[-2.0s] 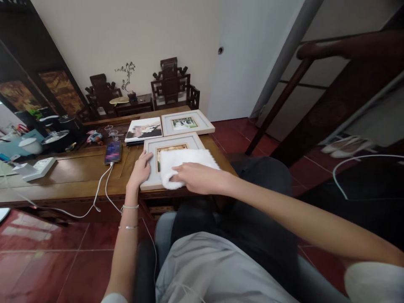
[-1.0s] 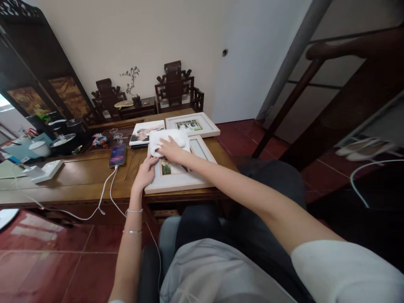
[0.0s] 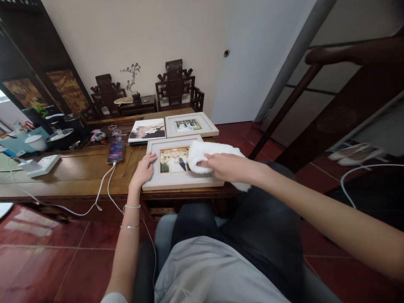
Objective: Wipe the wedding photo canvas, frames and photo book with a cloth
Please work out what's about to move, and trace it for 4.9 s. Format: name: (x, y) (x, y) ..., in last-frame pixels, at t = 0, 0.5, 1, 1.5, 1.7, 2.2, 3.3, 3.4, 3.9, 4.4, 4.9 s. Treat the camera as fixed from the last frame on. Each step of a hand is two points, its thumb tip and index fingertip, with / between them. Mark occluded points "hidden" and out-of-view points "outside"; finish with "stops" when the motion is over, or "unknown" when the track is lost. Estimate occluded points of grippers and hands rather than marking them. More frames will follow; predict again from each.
white cleaning cloth: (217, 160) (197, 150) (192, 154) (195, 155) (195, 168) (186, 140) (180, 163) (194, 162) (179, 167) (193, 166) (203, 150)
left hand: (151, 164)/(159, 157) (151, 164)/(159, 157) (152, 164)/(160, 157) (153, 163)/(159, 156) (155, 162)/(159, 155) (156, 163)/(159, 156) (154, 156)/(155, 150) (155, 160)/(156, 152) stops
right hand: (217, 166)/(199, 166) (192, 160)/(182, 161) (194, 167)/(174, 162) (196, 168)/(180, 171) (201, 184)/(179, 186) (186, 155)/(169, 152) (177, 176)/(169, 180) (191, 177)/(183, 183) (178, 182)/(167, 186) (187, 181)/(179, 187) unknown

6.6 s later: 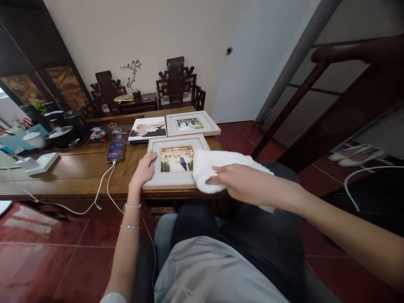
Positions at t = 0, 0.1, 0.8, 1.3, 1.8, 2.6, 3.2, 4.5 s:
white cleaning cloth: (228, 169) (220, 169) (196, 161) (189, 139) (189, 167) (176, 163) (185, 165) (246, 165)
left hand: (151, 163)/(160, 155) (151, 162)/(160, 155) (151, 162)/(160, 154) (154, 161)/(161, 156) (157, 159)/(161, 155) (153, 152)/(157, 147) (151, 158)/(161, 149) (153, 159)/(164, 151)
right hand: (227, 184)/(209, 188) (219, 183)/(201, 186) (197, 175)/(181, 176) (188, 154)/(170, 148) (195, 186)/(177, 194) (174, 175)/(164, 180) (183, 180)/(168, 186) (228, 182)/(215, 181)

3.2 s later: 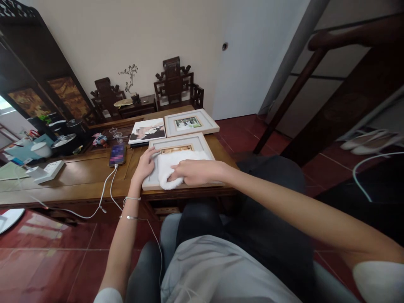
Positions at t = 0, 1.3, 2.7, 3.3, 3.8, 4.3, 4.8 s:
white cleaning cloth: (183, 166) (243, 162) (211, 138) (190, 126) (182, 151) (191, 137) (194, 166)
left hand: (151, 161)/(160, 151) (153, 161)/(163, 153) (152, 162)/(162, 153) (160, 159)/(161, 153) stops
right hand: (182, 180)/(168, 187) (226, 180)/(214, 180) (206, 149)/(199, 153) (189, 145)/(175, 143) (203, 160)/(181, 157) (195, 142)/(179, 144) (202, 180)/(177, 179)

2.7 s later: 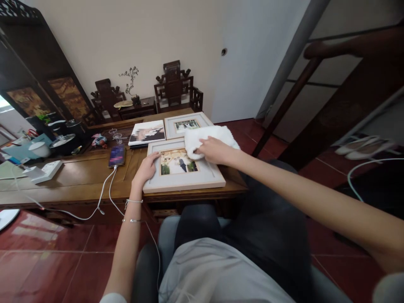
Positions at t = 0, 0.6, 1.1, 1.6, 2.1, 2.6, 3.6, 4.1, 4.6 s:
white cleaning cloth: (211, 141) (191, 128) (183, 152) (192, 139) (195, 167) (192, 138) (191, 143) (187, 159) (191, 154)
left hand: (152, 163)/(162, 155) (160, 160)/(161, 154) stops
right hand: (206, 151)/(199, 155) (190, 146)/(176, 145) (203, 162)/(181, 158) (196, 144)/(179, 146) (202, 182)/(177, 181) (194, 148)/(179, 149) (194, 156)/(177, 156) (193, 172)/(171, 170) (191, 166)/(172, 168)

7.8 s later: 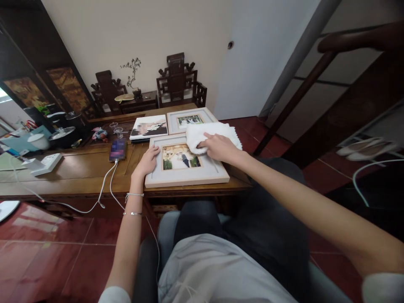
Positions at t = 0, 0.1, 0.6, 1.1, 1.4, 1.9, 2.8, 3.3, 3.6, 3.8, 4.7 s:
white cleaning cloth: (212, 138) (212, 137) (210, 152) (167, 136) (203, 130) (203, 139) (204, 158) (192, 135) (193, 142) (196, 166) (176, 160)
left hand: (155, 157)/(163, 150) (154, 157)/(163, 150) (154, 158)/(163, 150) (153, 159)/(165, 154) (152, 159)/(165, 154) (153, 158)/(162, 150) (154, 156)/(161, 150) (153, 157)/(162, 150) (154, 157)/(162, 150) (156, 155)/(162, 149) (153, 145)/(158, 141)
right hand: (211, 150)/(197, 148) (211, 150)/(196, 149) (221, 166)/(194, 159) (166, 147)/(157, 147) (196, 140)/(189, 144) unknown

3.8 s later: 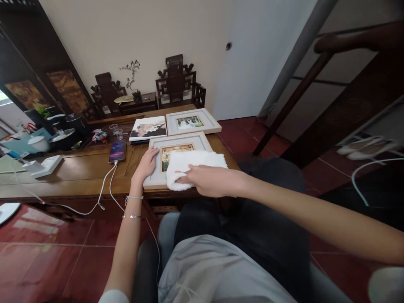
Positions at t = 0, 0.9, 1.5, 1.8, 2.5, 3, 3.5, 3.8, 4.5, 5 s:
white cleaning cloth: (195, 167) (175, 161) (176, 160) (177, 166) (176, 168) (217, 164) (185, 166) (229, 159) (194, 134) (200, 165)
left hand: (155, 156)/(161, 150) (152, 146)/(157, 142) (153, 147)/(157, 144) (156, 153)/(159, 148) (154, 150)/(158, 147) (158, 158)/(160, 149) (157, 157)/(162, 149) (157, 157)/(162, 149) (155, 158)/(162, 148) (154, 159)/(162, 149)
right hand: (196, 182)/(176, 183) (170, 176)/(160, 179) (170, 174)/(163, 177) (175, 182)/(163, 186) (166, 182)/(163, 185) (205, 179)/(195, 182) (180, 182)/(172, 184) (224, 175)/(209, 176) (192, 145)/(181, 143) (205, 181)/(183, 178)

